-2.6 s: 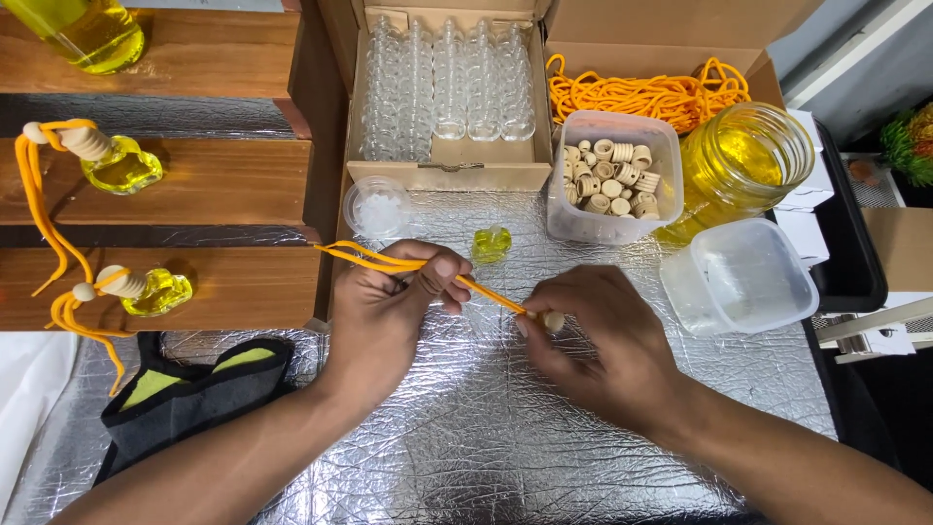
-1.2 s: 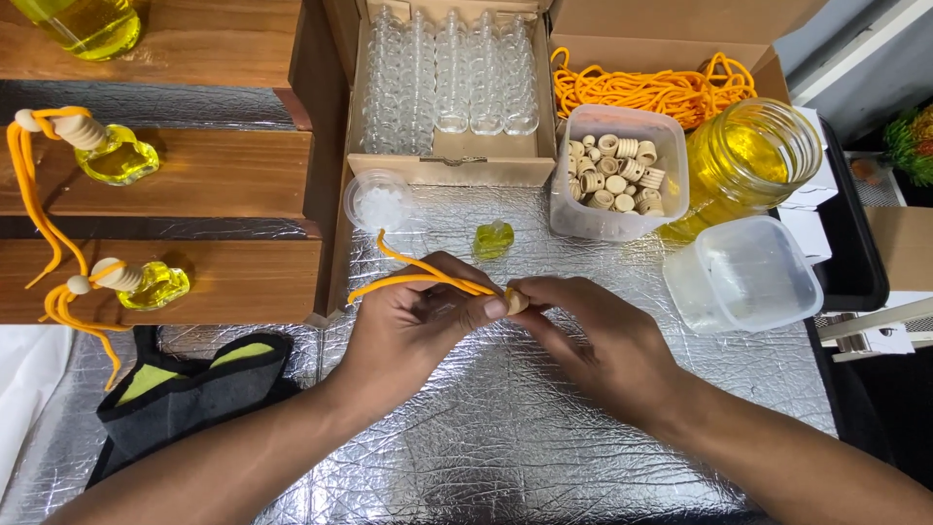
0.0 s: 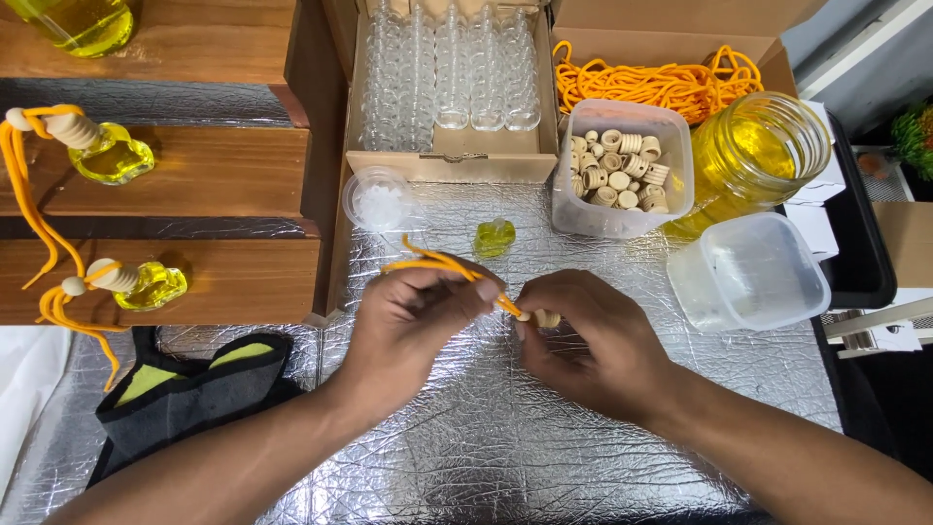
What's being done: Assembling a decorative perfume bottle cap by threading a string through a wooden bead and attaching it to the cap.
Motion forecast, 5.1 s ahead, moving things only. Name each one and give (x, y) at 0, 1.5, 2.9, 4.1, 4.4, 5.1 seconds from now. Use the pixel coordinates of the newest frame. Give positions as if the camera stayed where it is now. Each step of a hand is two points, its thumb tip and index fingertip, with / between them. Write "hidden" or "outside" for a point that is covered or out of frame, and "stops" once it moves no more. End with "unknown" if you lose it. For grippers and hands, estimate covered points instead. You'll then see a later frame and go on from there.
small glass bottle of yellow perfume: (494, 238) (494, 238) (532, 314) (524, 312) stops
wooden cap with orange cord and bead: (542, 316) (562, 295) (542, 270) (534, 284) stops
left hand: (494, 299)/(504, 286) (486, 259)/(516, 217) (524, 329)/(509, 268) (517, 323)/(496, 284) (513, 321)/(472, 300) (515, 328)/(474, 307)
right hand: (523, 327)/(520, 313) (580, 303)/(540, 271) (561, 269)/(550, 254) (551, 281)/(520, 269) (542, 290)/(527, 266) (541, 295)/(533, 271)

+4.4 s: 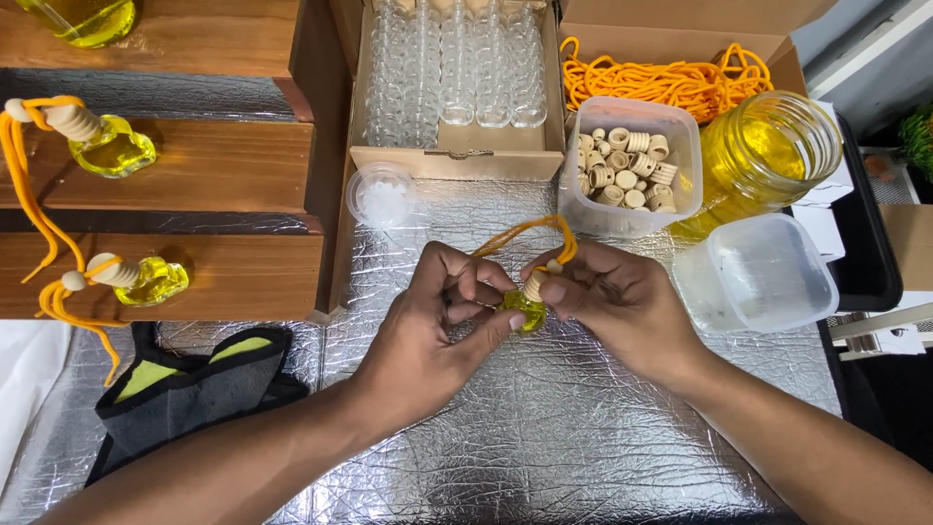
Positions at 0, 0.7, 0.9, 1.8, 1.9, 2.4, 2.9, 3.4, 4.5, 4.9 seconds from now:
left hand: (516, 322)/(475, 300) (518, 329)/(477, 307) (520, 329)/(490, 304) (519, 322)/(491, 290) (516, 318)/(487, 288) (519, 329)/(537, 279) (522, 329)/(529, 277) (521, 333)/(536, 282) (519, 332)/(541, 294) (529, 350)/(523, 307)
right hand: (545, 290)/(530, 266) (544, 295)/(536, 271) (541, 294)/(541, 276) (544, 318)/(529, 261) (553, 298)/(536, 273) (531, 307)/(557, 293) (553, 295)/(545, 291) (549, 290)/(527, 279) (547, 292)/(539, 271) (538, 303)/(539, 280)

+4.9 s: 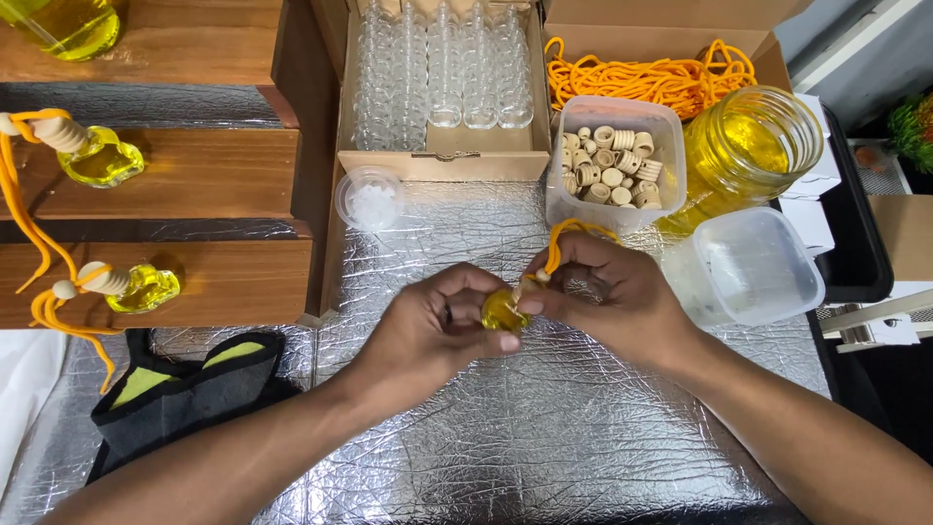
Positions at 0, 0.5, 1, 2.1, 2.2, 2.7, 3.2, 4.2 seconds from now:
small glass bottle of yellow perfume: (503, 311) (500, 315) (512, 322) (518, 319) (511, 320) (499, 312) (519, 325) (517, 339)
wooden cap with orange cord and bead: (528, 292) (515, 296) (521, 296) (528, 294) (524, 297) (516, 296) (531, 297) (523, 314)
left hand: (519, 348)/(513, 305) (521, 341)/(505, 317) (519, 356)/(516, 296) (512, 341)/(512, 298) (514, 355)/(514, 300) (516, 338)/(495, 301) (496, 319)/(500, 309) (526, 356)/(528, 324)
right hand: (527, 301)/(528, 279) (523, 309)/(515, 278) (522, 307)/(520, 280) (535, 302)/(523, 274) (530, 306)/(522, 288) (527, 307)/(514, 279) (543, 305)/(523, 276) (524, 326)/(501, 309)

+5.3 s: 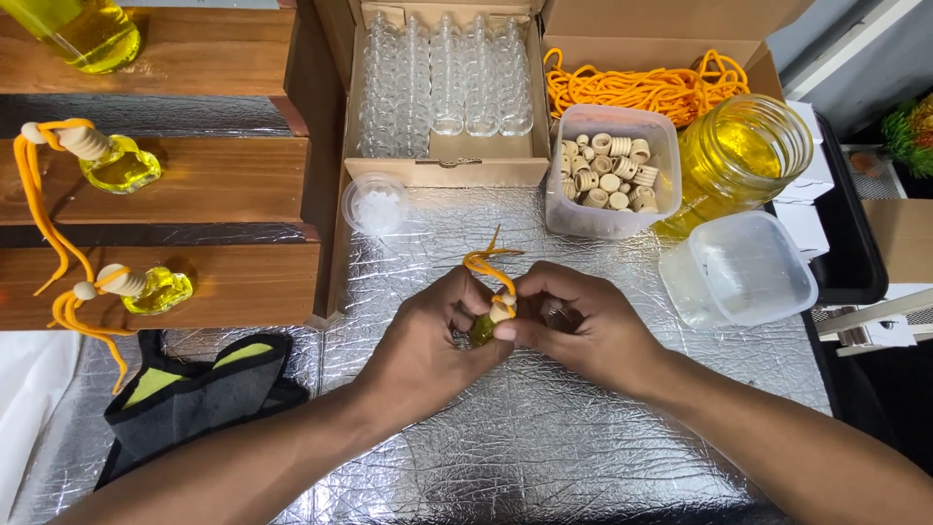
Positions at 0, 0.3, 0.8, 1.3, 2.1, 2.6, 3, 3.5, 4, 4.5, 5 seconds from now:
small glass bottle of yellow perfume: (487, 328) (502, 316) (500, 325) (517, 342) (510, 341) (513, 297) (514, 261) (499, 258) (486, 246) (488, 234) (488, 237)
wooden cap with orange cord and bead: (503, 308) (518, 297) (517, 310) (529, 320) (522, 323) (524, 276) (517, 241) (500, 241) (488, 225) (490, 215) (491, 216)
left hand: (511, 342)/(487, 319) (517, 335)/(505, 309) (517, 347)/(510, 328) (512, 342)/(539, 327) (532, 360)/(534, 315) (508, 338)/(510, 264) (472, 286)/(444, 228) (474, 284)/(451, 246) (468, 285)/(454, 226) (492, 299)/(474, 220) (492, 318)/(477, 246)
right hand: (506, 333)/(507, 312) (519, 322)/(517, 303) (514, 330)/(519, 312) (539, 293)/(520, 294) (544, 271)/(516, 271) (529, 307)/(525, 278) (525, 269)/(517, 240) (512, 264)/(508, 238) (518, 268)/(499, 222) (505, 283)/(500, 212) (505, 286)/(501, 214)

